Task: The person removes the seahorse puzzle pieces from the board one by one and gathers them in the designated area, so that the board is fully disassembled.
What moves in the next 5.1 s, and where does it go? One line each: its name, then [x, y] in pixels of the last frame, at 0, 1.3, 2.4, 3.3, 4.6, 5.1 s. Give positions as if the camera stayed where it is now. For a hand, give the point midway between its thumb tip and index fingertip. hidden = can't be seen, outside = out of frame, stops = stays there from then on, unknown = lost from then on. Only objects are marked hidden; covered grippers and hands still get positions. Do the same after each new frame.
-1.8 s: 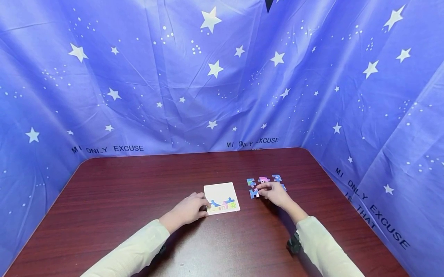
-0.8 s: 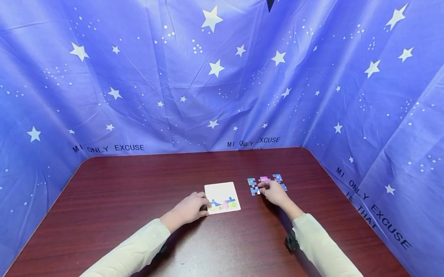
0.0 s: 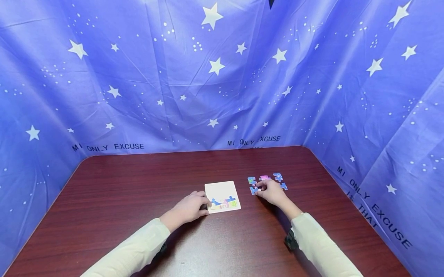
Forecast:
left hand: [212, 212] [216, 209] [223, 210] stops
right hand: [259, 191] [256, 191] [237, 203] stops

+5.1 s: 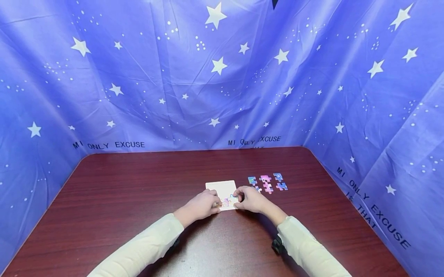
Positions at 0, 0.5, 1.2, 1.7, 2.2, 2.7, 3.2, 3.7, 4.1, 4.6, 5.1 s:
blue and yellow-green corner puzzle piece: [234, 199] [236, 198] [242, 198] [248, 198] [255, 199] [261, 199] [267, 199] [272, 199] [278, 201] [283, 200] [286, 198]
right hand: [238, 203] [240, 201] [247, 201] [254, 201] [261, 200] [267, 201] [272, 202] [278, 202] [284, 203] [289, 203] [291, 202]

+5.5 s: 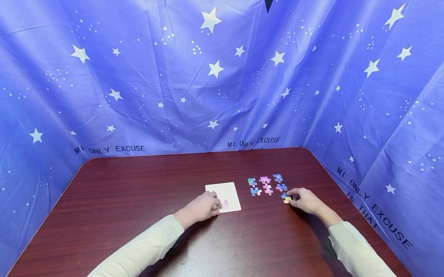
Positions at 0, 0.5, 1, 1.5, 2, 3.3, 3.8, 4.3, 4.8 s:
left hand: [222, 214] [222, 214] [222, 213] [222, 213] [223, 213] [222, 211] [219, 211] [214, 208] [213, 207]
right hand: [292, 201] [293, 199] [293, 199] [293, 199] [293, 199] [268, 196] [255, 197] [242, 200] [232, 203]

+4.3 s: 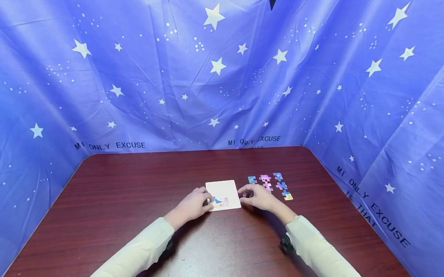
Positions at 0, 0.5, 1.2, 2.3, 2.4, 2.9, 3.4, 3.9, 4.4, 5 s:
pink seahorse tail puzzle piece: [225, 202] [225, 202] [224, 203] [224, 202] [224, 202] [224, 202] [224, 202] [225, 201] [227, 200] [235, 201]
right hand: [243, 198] [232, 200] [228, 203] [228, 204] [228, 204] [228, 204] [228, 202] [229, 202] [231, 202] [241, 202]

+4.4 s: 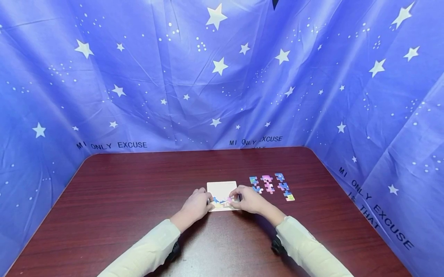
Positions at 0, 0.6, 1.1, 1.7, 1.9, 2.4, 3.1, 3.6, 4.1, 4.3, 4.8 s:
pink seahorse tail puzzle piece: [228, 201] [237, 201] [242, 201] [248, 201] [251, 200] [257, 200] [267, 199] [273, 200] stops
right hand: [233, 203] [242, 203] [248, 203] [255, 203] [258, 202] [264, 201] [273, 200] [280, 201] stops

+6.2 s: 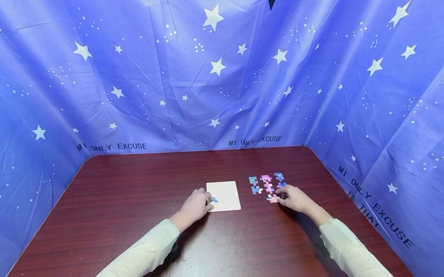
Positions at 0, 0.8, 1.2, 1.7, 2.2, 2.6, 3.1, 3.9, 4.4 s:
right hand: [280, 198] [273, 197] [263, 196] [246, 198] [230, 202] [221, 205] stops

